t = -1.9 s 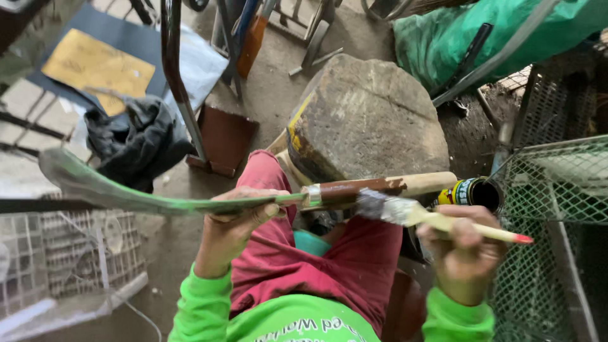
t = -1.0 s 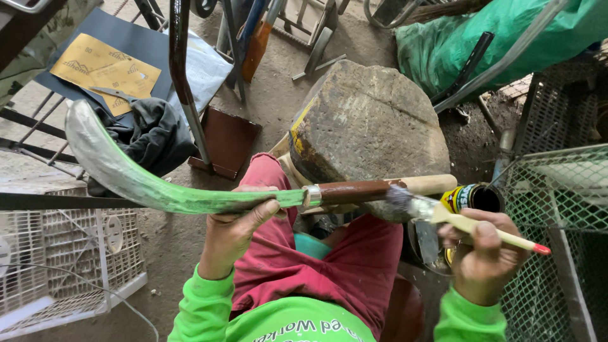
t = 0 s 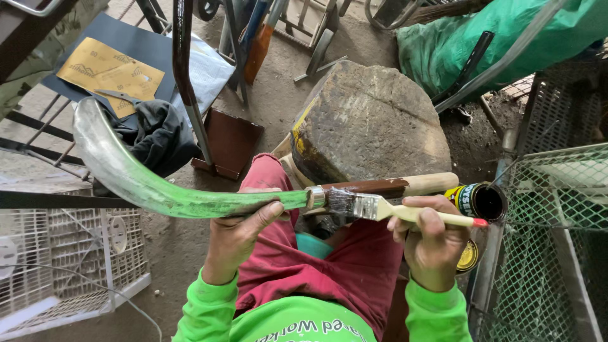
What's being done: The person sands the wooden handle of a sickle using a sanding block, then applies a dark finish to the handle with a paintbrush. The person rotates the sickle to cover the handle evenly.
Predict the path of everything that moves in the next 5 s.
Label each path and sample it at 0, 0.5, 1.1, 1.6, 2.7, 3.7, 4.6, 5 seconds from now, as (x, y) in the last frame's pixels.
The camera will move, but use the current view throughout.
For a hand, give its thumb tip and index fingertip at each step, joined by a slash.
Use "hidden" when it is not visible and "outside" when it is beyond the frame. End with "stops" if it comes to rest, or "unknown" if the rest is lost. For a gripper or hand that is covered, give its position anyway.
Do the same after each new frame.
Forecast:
curved sickle with wooden handle: (290, 199) (293, 192) (298, 186) (299, 191) (294, 188) (292, 192) stops
paintbrush with red-tipped cream handle: (401, 212) (419, 214) (428, 212) (407, 202) (444, 216) (433, 236) (404, 216) (398, 214)
left hand: (274, 209)/(272, 194) (278, 202)/(274, 187) (282, 194)/(281, 183) (284, 202)/(282, 192) (279, 197)/(278, 186) (277, 175)/(266, 153) (269, 177)/(254, 152) (267, 177)/(252, 153)
right hand: (427, 213)/(412, 205) (452, 218)/(433, 209) (459, 214)/(442, 207) (435, 200)/(418, 192) (472, 218)/(453, 210) (462, 239)/(444, 231) (430, 220)/(415, 208) (421, 217)/(408, 206)

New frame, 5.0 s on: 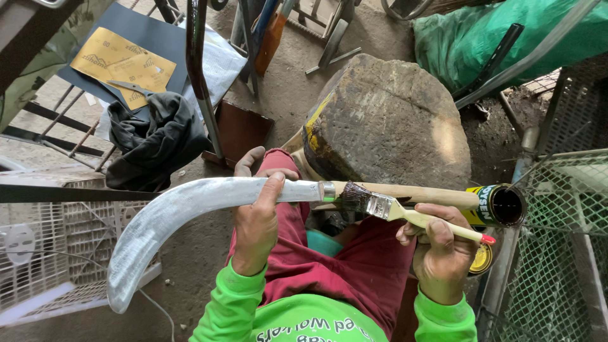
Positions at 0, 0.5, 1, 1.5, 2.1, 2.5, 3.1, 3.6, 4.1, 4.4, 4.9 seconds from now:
curved sickle with wooden handle: (298, 191) (298, 195) (299, 196) (288, 196) (283, 190) (279, 187) (278, 188) (283, 191) (294, 187) (298, 188) (297, 192)
paintbrush with red-tipped cream handle: (412, 217) (412, 220) (413, 219) (404, 215) (404, 210) (397, 204) (394, 205) (421, 207) (474, 235) (433, 232) (412, 214)
left hand: (277, 174)/(262, 149) (279, 178)/(267, 154) (280, 179)/(268, 155) (264, 176)/(256, 157) (257, 171)/(250, 152) (253, 169)/(245, 151) (253, 169)/(244, 151) (257, 176)/(250, 160) (271, 172)/(262, 155) (277, 174)/(267, 155) (274, 176)/(261, 159)
right hand: (437, 221)/(423, 208) (436, 224)/(422, 211) (436, 224)/(422, 212) (429, 218)/(415, 205) (427, 213)/(415, 201) (421, 208)/(407, 194) (417, 207)/(402, 196) (443, 210)/(430, 200) (503, 249)/(487, 230) (459, 240)/(442, 221) (433, 219)/(416, 204)

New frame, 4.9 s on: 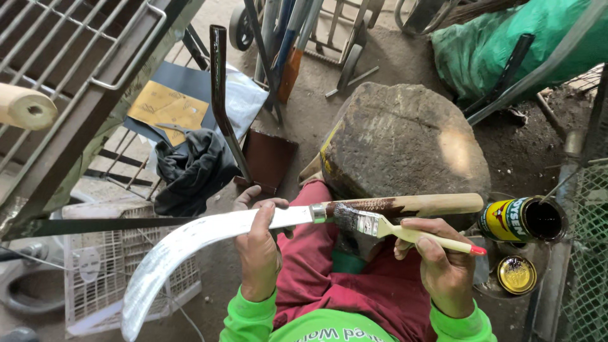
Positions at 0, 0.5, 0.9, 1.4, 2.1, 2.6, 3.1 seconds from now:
paintbrush with red-tipped cream handle: (404, 233) (396, 224) (393, 223) (392, 226) (393, 225) (393, 225) (398, 229)
right hand: (424, 237)/(407, 223) (415, 232)/(401, 216) (413, 231)/(399, 214) (409, 231)/(396, 215) (410, 230)/(397, 214) (413, 229)/(400, 215) (421, 236)/(406, 219)

